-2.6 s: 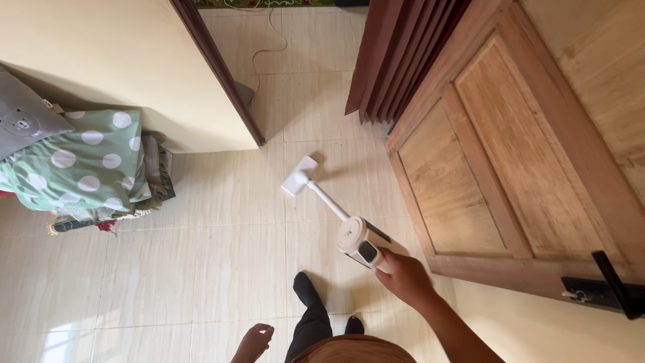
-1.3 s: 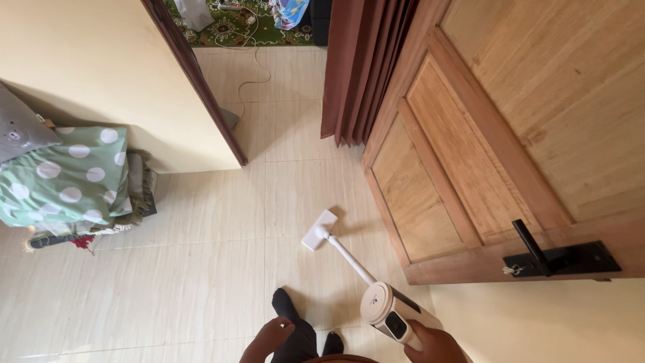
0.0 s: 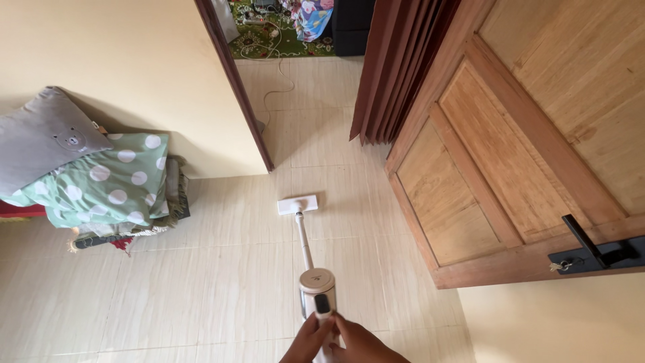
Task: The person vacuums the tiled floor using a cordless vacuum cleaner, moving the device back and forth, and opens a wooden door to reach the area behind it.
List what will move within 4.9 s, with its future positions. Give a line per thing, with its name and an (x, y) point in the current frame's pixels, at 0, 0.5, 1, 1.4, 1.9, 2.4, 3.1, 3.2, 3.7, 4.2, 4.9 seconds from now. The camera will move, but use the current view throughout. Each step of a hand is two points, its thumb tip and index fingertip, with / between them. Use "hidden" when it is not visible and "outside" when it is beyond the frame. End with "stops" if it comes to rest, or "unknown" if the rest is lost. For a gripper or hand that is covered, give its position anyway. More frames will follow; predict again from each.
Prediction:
white cordless stick vacuum cleaner: (316, 281) (271, 293) (274, 310) (296, 286) (303, 260) (295, 273) (251, 340) (249, 341) (275, 300) (289, 256) (267, 294)
left hand: (331, 317)/(336, 318) (272, 328)/(272, 334) (282, 344)/(278, 342) (308, 325)/(308, 330) (317, 292)/(317, 296) (306, 304)/(305, 313) outside/(249, 362) outside (283, 336)/(277, 340) (298, 285)/(296, 292) (271, 330)/(267, 334)
right hand: (328, 348)/(330, 328) (343, 335)/(344, 312) (346, 334)/(343, 314) (372, 344)/(368, 323) (389, 338)/(386, 322) (382, 341)/(378, 323) (351, 349)/(350, 334) (348, 350)/(347, 334) (357, 343)/(354, 329) (371, 327)/(365, 309) (353, 324)/(351, 319)

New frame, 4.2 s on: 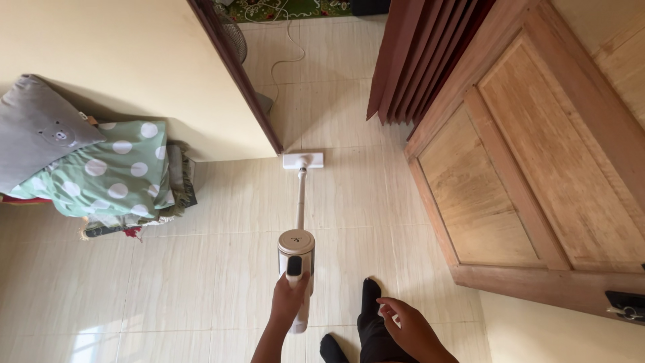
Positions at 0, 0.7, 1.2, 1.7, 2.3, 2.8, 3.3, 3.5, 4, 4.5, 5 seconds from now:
white cordless stick vacuum cleaner: (296, 242) (275, 280) (244, 327) (271, 292) (297, 239) (278, 272) (246, 334) (242, 326) (284, 280) (325, 232) (335, 240)
wooden panel door with black handle: (544, 161) (544, 161) (544, 161) (544, 161) (544, 161) (544, 161) (544, 161) (544, 161) (544, 161) outside outside
left hand: (307, 273)/(305, 280) (280, 318)/(276, 321) outside (271, 334)/(265, 342) (308, 265)/(306, 275) (285, 306)/(280, 309) outside outside (280, 319)/(272, 324) (336, 262)/(329, 268) (348, 270)/(342, 277)
right hand: (384, 318)/(378, 298) (365, 315)/(362, 309) (345, 316)/(345, 312) (358, 317)/(358, 310) (389, 306)/(387, 298) (377, 304)/(375, 297) (366, 322)/(365, 315) (372, 322)/(372, 314) (455, 293)/(461, 277) (570, 264)/(603, 242) (574, 252)/(605, 230)

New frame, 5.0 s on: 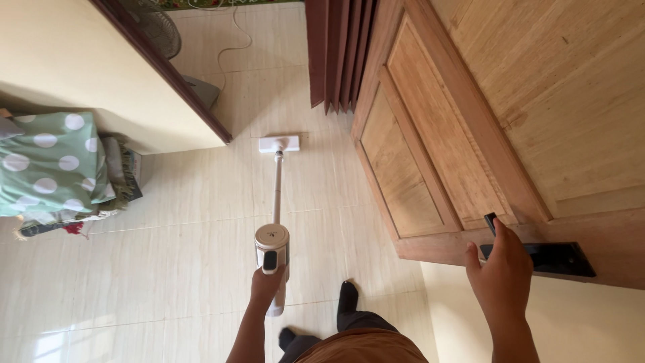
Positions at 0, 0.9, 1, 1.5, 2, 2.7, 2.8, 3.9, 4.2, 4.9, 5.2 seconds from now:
white cordless stick vacuum cleaner: (272, 237) (249, 307) (239, 318) (192, 342) (200, 320) (246, 262) (252, 246) (213, 312) (199, 332) (224, 333) (231, 344)
wooden panel door with black handle: (479, 136) (427, 137) (410, 141) (345, 144) (304, 149) (396, 142) (415, 142) (359, 118) (307, 123) (228, 170) (176, 212)
left hand: (284, 266)/(281, 273) (255, 346)/(250, 352) (246, 358)/outside outside (201, 357)/outside (254, 290)/(252, 298) (263, 273)/(260, 278) (216, 347)/(213, 356) outside outside outside/(261, 360)
right hand: (471, 243)/(498, 220) (370, 216)/(381, 188) (350, 230)/(354, 204) (344, 261)/(345, 234) (312, 243)/(297, 223) (357, 266)/(356, 236) (373, 265)/(378, 232) (337, 228)/(342, 199) (304, 209)/(304, 169) outside outside

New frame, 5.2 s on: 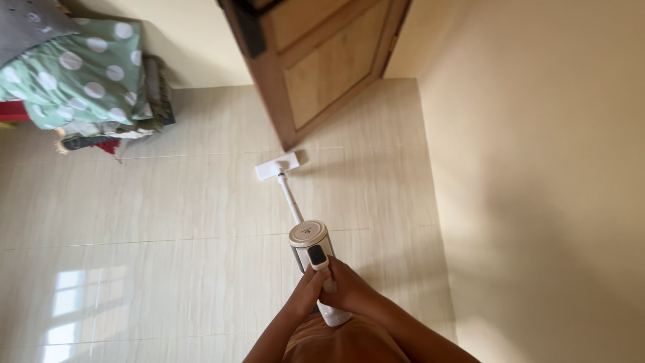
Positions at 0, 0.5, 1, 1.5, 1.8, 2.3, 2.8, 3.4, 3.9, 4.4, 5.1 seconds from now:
white cordless stick vacuum cleaner: (308, 234) (352, 278) (369, 292) (317, 259) (297, 245) (335, 281) (399, 312) (405, 291) (340, 263) (295, 245) (329, 257)
left hand: (326, 270)/(329, 258) (381, 324)/(378, 318) (323, 294)/(319, 294) (251, 301)/(246, 311) (236, 315)/(233, 316) (269, 313)/(264, 312) (320, 324)/(315, 322) (308, 308)/(305, 306) (301, 285)/(300, 281) (289, 254)/(278, 246) (319, 267)/(314, 253)
right hand: (311, 292)/(313, 267) (374, 320)/(376, 299) (388, 331)/(392, 320) (333, 299)/(339, 284) (314, 280)/(320, 265) (354, 312)/(357, 298) (427, 352)/(425, 331) (426, 326)/(421, 306) (374, 282)/(369, 265) (324, 263)/(317, 246) (352, 281)/(347, 269)

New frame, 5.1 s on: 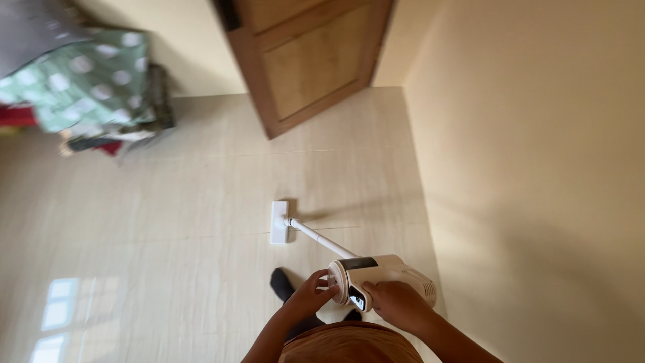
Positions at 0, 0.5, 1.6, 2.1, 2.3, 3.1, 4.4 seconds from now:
white cordless stick vacuum cleaner: (348, 276) (406, 317) (334, 214) (314, 198) (314, 200) (405, 273) (409, 223)
left hand: (338, 288)/(331, 271) (387, 304)/(384, 300) (246, 291)/(245, 294) (229, 289)/(227, 292) (239, 289)/(236, 291) (321, 293)/(315, 293) (283, 292)/(278, 291)
right hand: (373, 304)/(367, 290) (429, 356)/(433, 341) (338, 244)/(347, 241) (319, 227)/(328, 221) (321, 228)/(329, 221) (423, 313)/(427, 303) (406, 251)/(410, 256)

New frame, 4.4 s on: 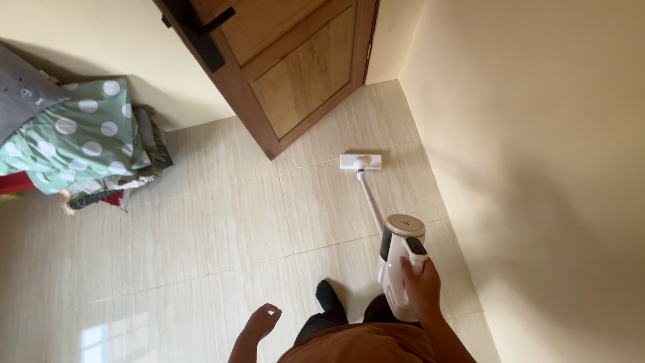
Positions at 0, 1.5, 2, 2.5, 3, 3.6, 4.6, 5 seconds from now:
white cordless stick vacuum cleaner: (402, 229) (422, 168) (422, 215) (434, 281) (454, 290) (441, 218) (442, 149) (447, 180)
left hand: (281, 309)/(276, 308) (325, 272)/(318, 274) (324, 290)/(318, 288) outside (316, 341)/(311, 339) (324, 312)/(318, 311) (351, 299)/(343, 301) (349, 291)/(343, 292)
right hand: (402, 259)/(406, 264) (430, 198)/(436, 192) (431, 249)/(439, 240) (446, 322)/(452, 313) (462, 320)/(465, 327) (444, 246)/(447, 248) (443, 171)/(445, 173) (449, 204)/(455, 203)

